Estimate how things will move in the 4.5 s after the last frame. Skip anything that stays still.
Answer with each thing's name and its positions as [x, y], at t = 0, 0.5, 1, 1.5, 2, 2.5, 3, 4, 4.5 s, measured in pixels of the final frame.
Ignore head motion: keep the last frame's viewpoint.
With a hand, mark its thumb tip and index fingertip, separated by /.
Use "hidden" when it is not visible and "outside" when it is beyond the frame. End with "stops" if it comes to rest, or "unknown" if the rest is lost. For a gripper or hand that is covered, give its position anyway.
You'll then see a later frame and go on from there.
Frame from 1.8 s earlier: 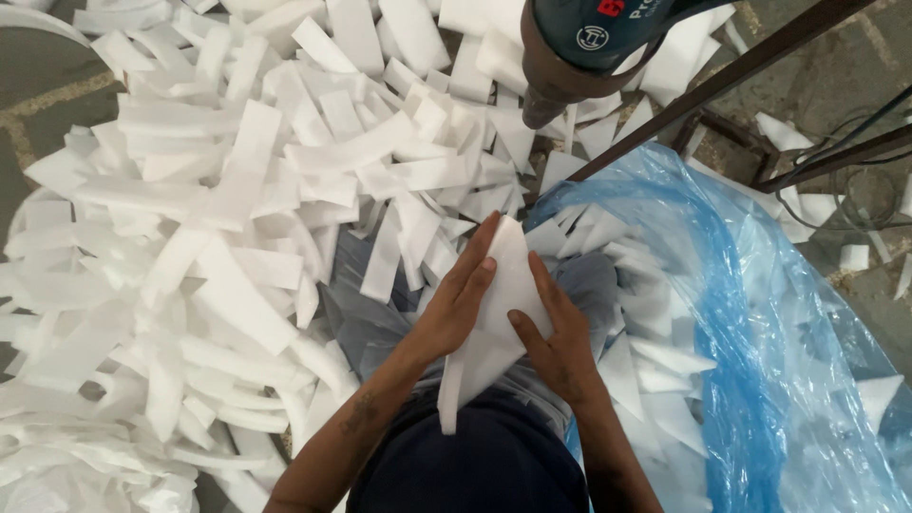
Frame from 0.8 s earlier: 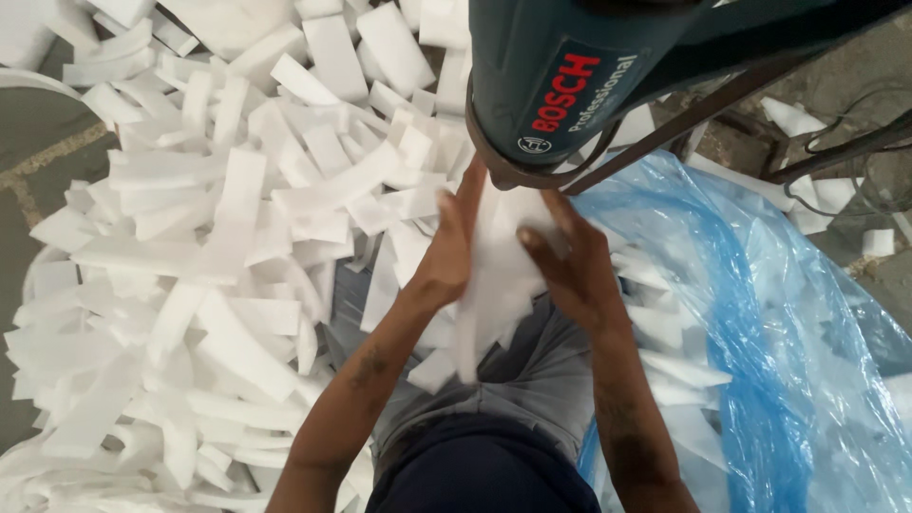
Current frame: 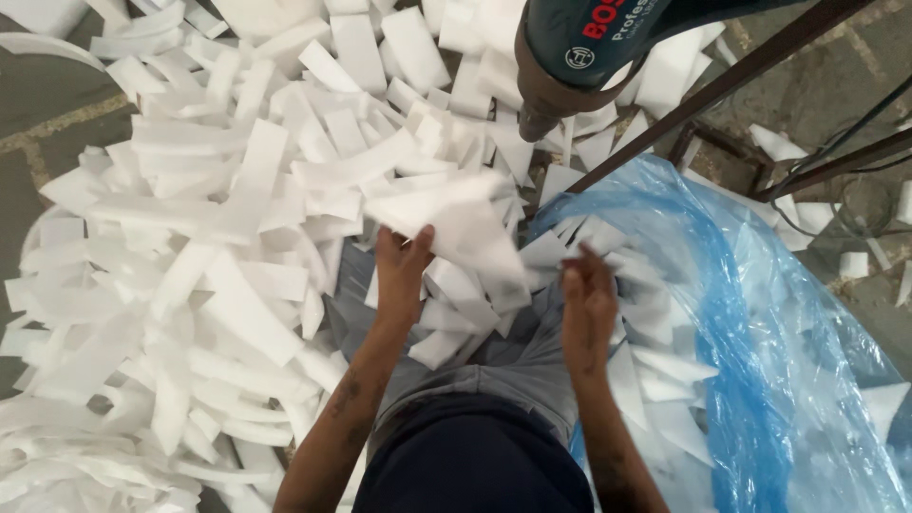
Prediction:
white foam strip and wedge assembly: [456, 228] [525, 263] [519, 303] [515, 305] [509, 230] [513, 214] [496, 288] [507, 309] [507, 305]
left hand: [432, 233]/[412, 217] [451, 274]/[425, 250] [502, 294]/[508, 263] [503, 288]/[510, 263] [491, 203]/[493, 182] [495, 190]/[502, 161] [484, 271]/[490, 241] [485, 304]/[495, 262] [492, 301]/[501, 264]
right hand: [560, 273]/[574, 245] [577, 278]/[620, 248] [562, 277]/[559, 233] [561, 269]/[543, 234] [551, 188]/[529, 165] [550, 178]/[544, 153] [555, 246]/[521, 223] [530, 293]/[533, 246] [537, 279]/[532, 240]

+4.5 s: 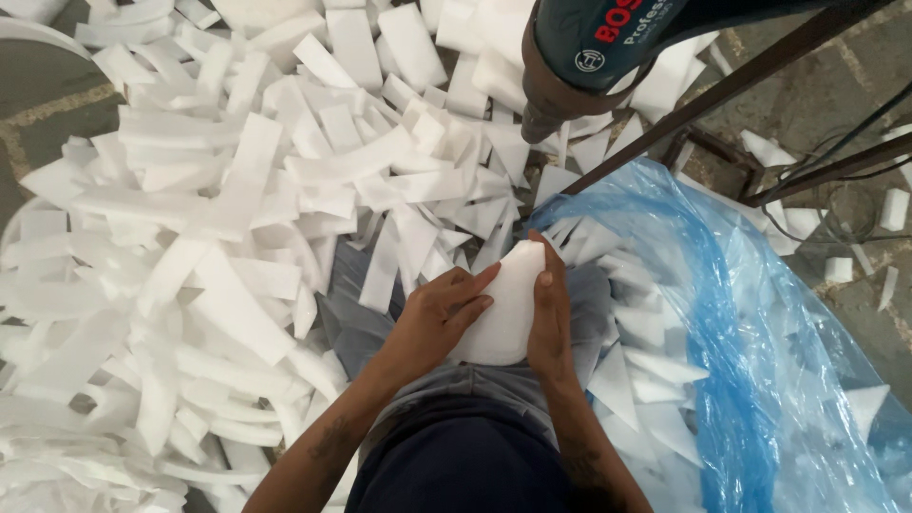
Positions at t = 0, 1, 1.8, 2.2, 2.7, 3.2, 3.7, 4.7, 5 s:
white foam strip and wedge assembly: [504, 306] [503, 207] [520, 287] hidden hidden hidden hidden hidden hidden
curved white foam strip: hidden hidden hidden [380, 249] [380, 249] [380, 249] [420, 363] [435, 377] [454, 366]
white foam triangle: hidden hidden hidden hidden hidden hidden [479, 274] [476, 309] [493, 311]
flat white foam strip: [425, 187] [425, 187] [425, 187] [425, 187] [425, 187] [395, 171] [410, 194] stops
left hand: [489, 303]/[499, 265] [488, 190]/[495, 152] [436, 254]/[421, 235] [398, 266]/[365, 242] [402, 187]/[360, 188] [362, 220]/[336, 204] [407, 249]/[417, 257] [411, 222]/[481, 235] [434, 215]/[507, 234]
right hand: [535, 281]/[529, 242] [547, 175]/[536, 149] [556, 294]/[540, 281] [763, 321]/[793, 282] [399, 255]/[419, 215] [463, 251]/[473, 205] [483, 283]/[486, 235] [481, 317]/[484, 259] [499, 324]/[506, 270]

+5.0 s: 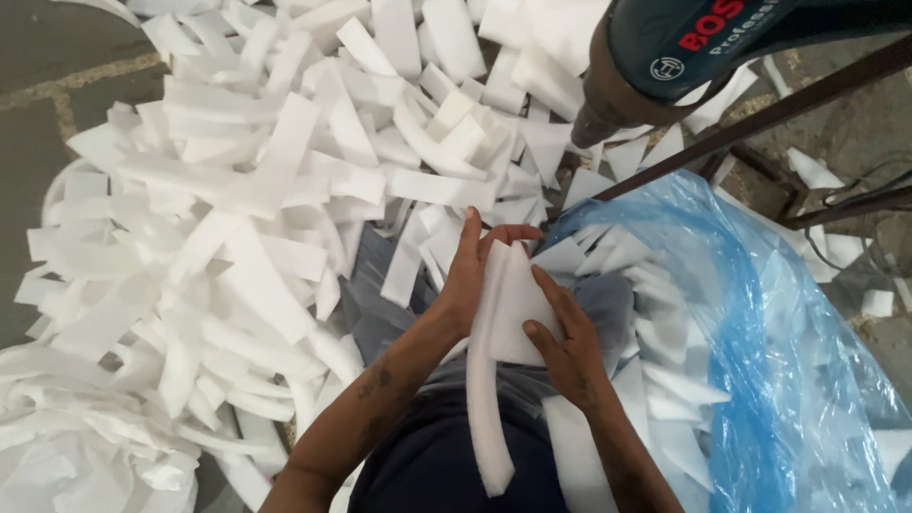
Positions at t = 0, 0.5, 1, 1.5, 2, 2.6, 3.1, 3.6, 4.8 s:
curved white foam strip: [484, 368] [528, 281] [519, 234] [523, 306] [394, 426] [416, 362] [429, 325] [463, 345] [517, 279]
white foam triangle: [519, 313] [549, 254] [537, 233] [549, 297] [440, 403] [458, 381] [469, 346] [491, 359] [529, 322]
small white foam triangle: hidden hidden hidden hidden hidden hidden [561, 245] [503, 277] [538, 248]
left hand: [469, 211]/[540, 237] [491, 136]/[572, 162] [506, 129]/[560, 122] [452, 238]/[485, 222] [383, 321]/[414, 324] [421, 278]/[453, 296] [441, 253]/[455, 256] [486, 257]/[502, 237] [480, 202]/[531, 182]
right hand: [524, 327]/[536, 272] [554, 259]/[573, 221] [532, 262]/[564, 204] [548, 324]/[583, 281] [454, 444]/[429, 435] [566, 229]/[568, 218] [557, 255]/[571, 239] [502, 321]/[518, 262] [551, 254]/[565, 214]

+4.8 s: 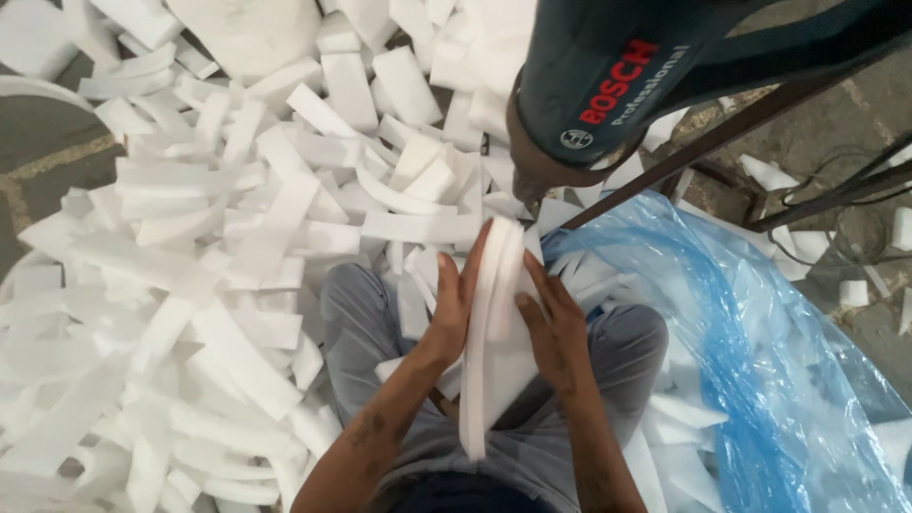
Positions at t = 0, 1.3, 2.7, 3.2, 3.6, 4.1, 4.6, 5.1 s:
curved white foam strip: [479, 342] [450, 285] [510, 339] [507, 340] [500, 316] [500, 248] [512, 329] [499, 348]
white foam triangle: [507, 370] [489, 357] hidden hidden hidden hidden hidden hidden
left hand: [440, 256]/[491, 227] [460, 306]/[431, 275] [489, 348]/[494, 295] [496, 347]/[503, 296] [487, 318]/[490, 265] [484, 246]/[483, 192] [502, 341]/[505, 293] [457, 365]/[479, 346]
right hand: [521, 297]/[529, 254] [527, 323]/[554, 274] [559, 306]/[561, 253] [557, 301]/[556, 250] [546, 259]/[516, 238] [543, 189]/[523, 182] [536, 298]/[526, 260] [538, 311]/[503, 302]

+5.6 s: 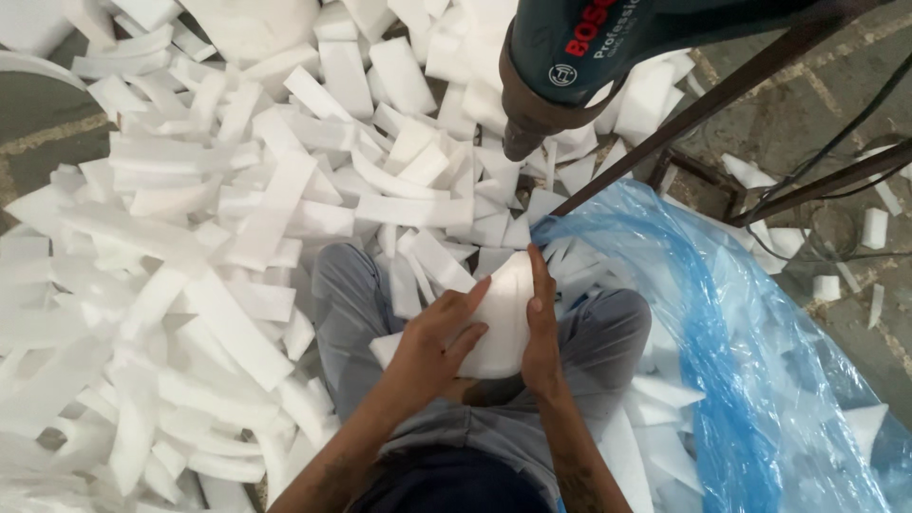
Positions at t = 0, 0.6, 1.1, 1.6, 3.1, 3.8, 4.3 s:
curved white foam strip: [499, 321] [501, 312] [491, 306] [485, 213] hidden hidden hidden
long curved white foam strip: hidden hidden hidden hidden [457, 278] [481, 279] [407, 345]
left hand: [484, 328]/[487, 275] [489, 321]/[494, 269] [479, 298]/[483, 254] [474, 196]/[477, 149] [418, 358]/[402, 320] [382, 300]/[336, 273] [361, 271]/[398, 260]
right hand: [528, 301]/[533, 247] [540, 286]/[538, 238] [531, 266]/[508, 246] [531, 174]/[511, 159] [642, 287]/[682, 259] [488, 307]/[484, 284] [638, 309]/[635, 296]

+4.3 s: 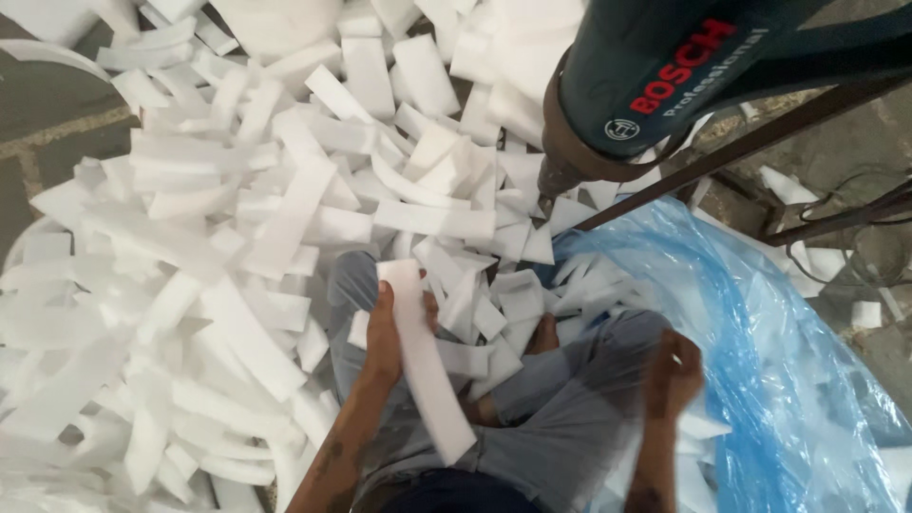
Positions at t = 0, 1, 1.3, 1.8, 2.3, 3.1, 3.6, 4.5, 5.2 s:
long curved white foam strip: [422, 363] [448, 370] [467, 386] [465, 399] [467, 417] [470, 405] [490, 318] [458, 372] [409, 341]
white foam triangle: hidden [699, 355] [575, 379] [542, 379] [522, 355] [515, 347] [524, 269] [507, 334] [450, 376]
left hand: [378, 285]/[416, 273] [435, 285]/[470, 291] [488, 304]/[514, 292] [493, 314]/[513, 296] [502, 323]/[512, 312] [489, 306]/[504, 278] [451, 205]/[524, 198] [479, 296]/[486, 255] [392, 295]/[423, 287]
right hand: [665, 332]/[661, 319] [699, 375]/[729, 353] [599, 339]/[605, 315] [542, 365]/[573, 314] [531, 341]/[554, 296] [517, 352]/[536, 304] [533, 266]/[547, 223] [515, 331]/[538, 278] [506, 353]/[511, 318]

